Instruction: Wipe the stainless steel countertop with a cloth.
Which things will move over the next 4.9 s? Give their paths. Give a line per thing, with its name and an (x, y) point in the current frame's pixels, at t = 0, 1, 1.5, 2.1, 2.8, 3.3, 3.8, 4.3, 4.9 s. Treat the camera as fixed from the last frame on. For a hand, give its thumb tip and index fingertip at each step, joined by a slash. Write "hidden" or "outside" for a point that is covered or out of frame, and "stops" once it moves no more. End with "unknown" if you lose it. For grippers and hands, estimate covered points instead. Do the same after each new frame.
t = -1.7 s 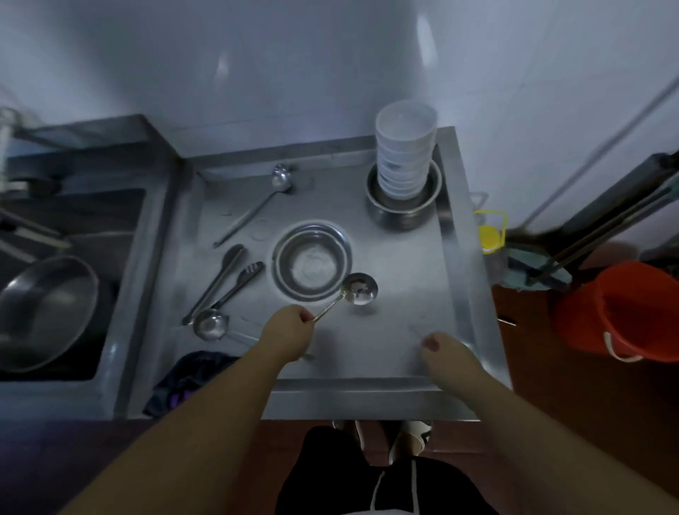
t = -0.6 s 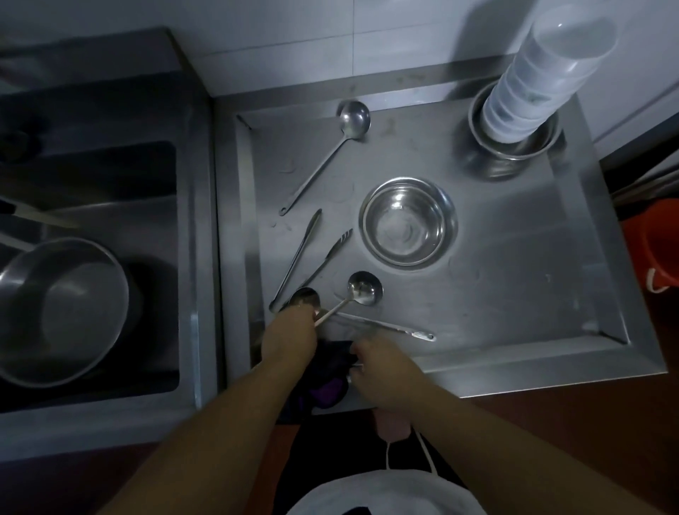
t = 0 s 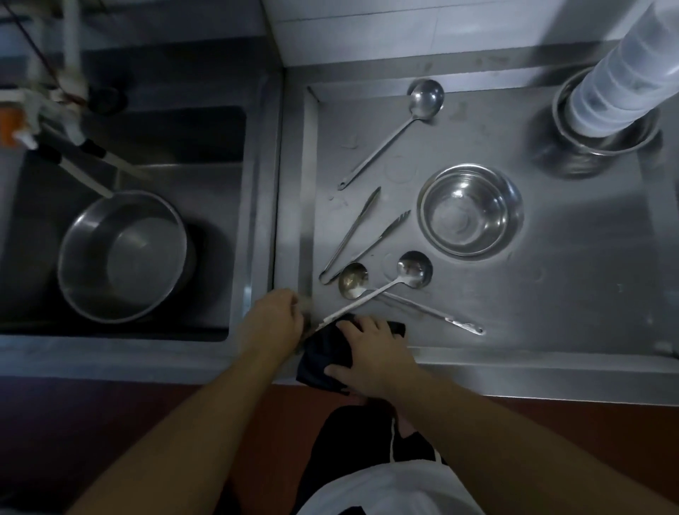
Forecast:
dark cloth with purple patch: (334, 354) (470, 336) (568, 331) (505, 265) (539, 321) (652, 327) (636, 320) (631, 234) (615, 189)
left hand: (293, 307)/(294, 305) (379, 262)/(381, 257) (442, 288)/(442, 289) (447, 310)/(449, 306) (439, 288)/(442, 282) (469, 283)/(472, 277) (499, 293)/(495, 282) (511, 285)/(507, 273) (492, 238)/(495, 225)
right hand: (326, 370)/(338, 323) (475, 344)/(472, 320) (525, 363)/(538, 329) (483, 293)/(467, 265) (511, 347)/(505, 319) (624, 351)/(615, 330) (602, 343)/(593, 322) (587, 253)/(593, 227) (570, 199)/(595, 182)

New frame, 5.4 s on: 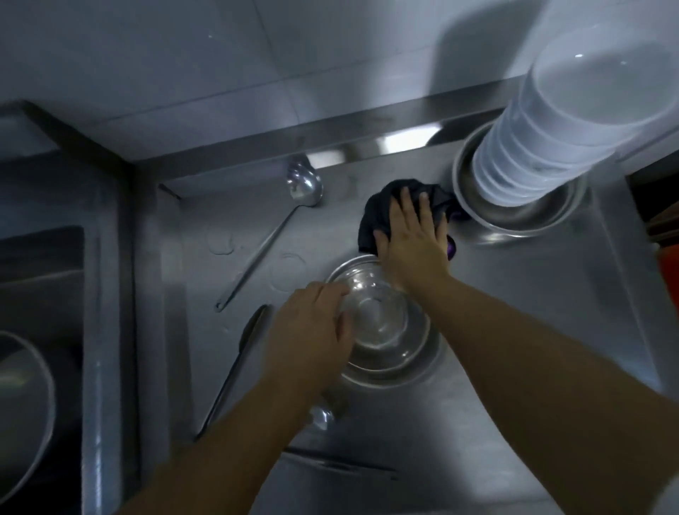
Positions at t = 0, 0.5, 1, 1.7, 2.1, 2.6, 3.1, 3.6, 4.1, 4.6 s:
dark cloth with purple patch: (403, 216) (379, 199) (401, 177) (547, 396) (558, 305) (558, 301) (556, 301) (515, 142) (504, 194) (535, 257)
steel basin with stack of white bowls: (541, 149) (541, 149) (541, 149) (541, 149) (541, 149) (503, 160) (381, 186) (381, 187) (381, 186) (400, 180)
left hand: (347, 311)/(345, 290) (340, 305)/(344, 286) (352, 330)/(359, 304) (404, 327)/(407, 313) (469, 220)/(476, 224) (439, 215)/(435, 211) (346, 232)/(344, 236) (353, 227)/(351, 222) (352, 225)/(353, 221) (364, 216)/(354, 215)
right hand: (381, 229)/(398, 196) (355, 228)/(362, 195) (377, 187)/(391, 160) (526, 414)/(534, 381) (531, 319)/(548, 286) (533, 315)/(550, 282) (528, 316)/(546, 285) (485, 152)/(517, 116) (492, 220)/(482, 190) (509, 274)/(519, 236)

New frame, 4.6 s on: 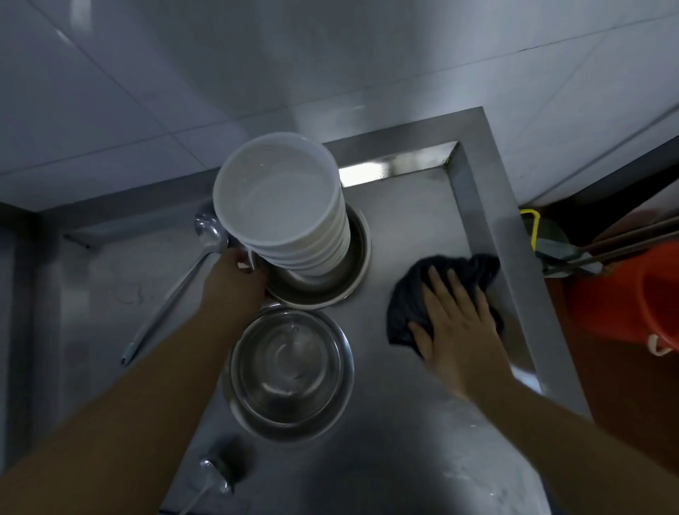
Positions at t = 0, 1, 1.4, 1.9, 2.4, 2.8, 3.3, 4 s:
dark cloth with purple patch: (441, 302) (376, 277) (351, 268) (326, 260) (400, 434) (373, 437) (480, 336) (497, 482)
steel basin with stack of white bowls: (299, 229) (422, 190) stops

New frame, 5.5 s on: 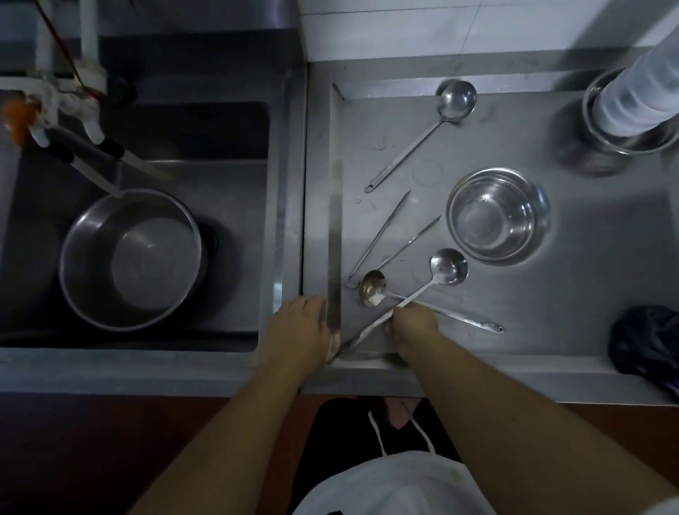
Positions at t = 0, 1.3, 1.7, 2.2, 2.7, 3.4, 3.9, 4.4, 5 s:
steel ladle: (407, 301) (612, 254) (601, 254) (610, 253) (611, 246) stops
steel ladle: (419, 304) (419, 304) (419, 304) (419, 304) (422, 302) (419, 304) (564, 268) (633, 260) (614, 254)
left hand: (323, 319)/(323, 302) (509, 281)/(501, 259) (502, 288)/(493, 267) (449, 288)/(444, 266) (350, 309)/(349, 290) (342, 315)/(341, 295) (434, 290)/(434, 271) (468, 297)/(464, 279) (463, 307)/(460, 285)
right hand: (394, 313)/(391, 312) (595, 277)/(593, 278) (589, 276)/(581, 277) (599, 272)/(597, 270) (431, 306)/(430, 303) (433, 313)/(429, 308) (563, 291)/(560, 293) (622, 273)/(611, 273) (608, 263)/(608, 261)

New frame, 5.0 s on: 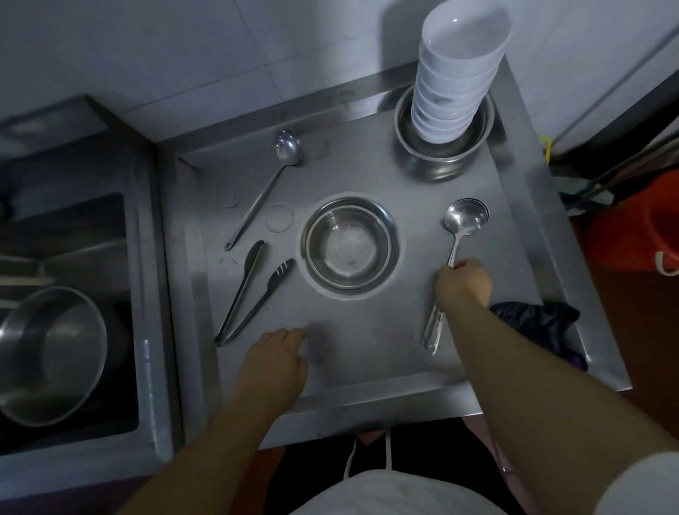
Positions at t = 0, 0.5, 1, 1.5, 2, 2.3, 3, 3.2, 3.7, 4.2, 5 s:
steel ladle: (265, 191) (265, 191) (265, 191) (267, 187) (260, 185) (302, 191) (427, 284) (449, 284) (458, 274) stops
left hand: (299, 353)/(302, 329) (296, 344)/(297, 320) (213, 314)/(218, 300) (183, 290)/(191, 280) (193, 302)/(200, 290) (212, 300)/(218, 286) (321, 310)/(325, 289) (332, 313)/(335, 291) (338, 325)/(339, 301) (327, 333)/(325, 308) (231, 333)/(230, 317)
right hand: (451, 271)/(452, 268) (449, 262)/(455, 256) (310, 239)/(315, 239) (253, 200)/(263, 205) (250, 201)/(249, 197) (302, 212)/(295, 215) (426, 310)/(420, 311) (447, 303)/(441, 302) (458, 288)/(456, 286) (456, 288)/(455, 285) (314, 312)/(318, 310)

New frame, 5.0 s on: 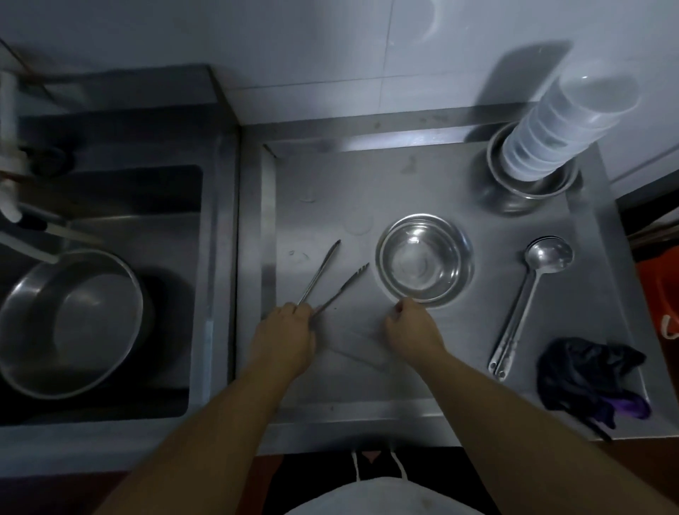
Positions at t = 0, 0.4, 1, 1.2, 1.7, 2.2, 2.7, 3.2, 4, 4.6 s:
dark cloth with purple patch: (589, 380) (589, 380) (589, 380) (589, 380) (589, 380) (584, 376) (569, 408) (443, 416) (363, 357) (315, 306)
steel tongs: (327, 287) (328, 285) (386, 289) (449, 299) (518, 312) (515, 310) (508, 320) stops
left hand: (311, 327)/(307, 310) (317, 315)/(304, 297) (372, 322)/(356, 306) (433, 332)/(419, 311) (510, 343)/(486, 321) (510, 340)/(488, 321) (484, 342)/(458, 315) (342, 334)/(340, 319) (277, 308)/(283, 288) (258, 306)/(261, 290)
right hand: (393, 319)/(395, 317) (383, 331)/(384, 327) (443, 362)/(445, 366) (493, 375)/(492, 373) (583, 377)/(576, 367) (553, 376)/(566, 337) (549, 412)/(551, 377) (421, 421)/(424, 386) (341, 366)/(337, 335) (291, 326)/(286, 299)

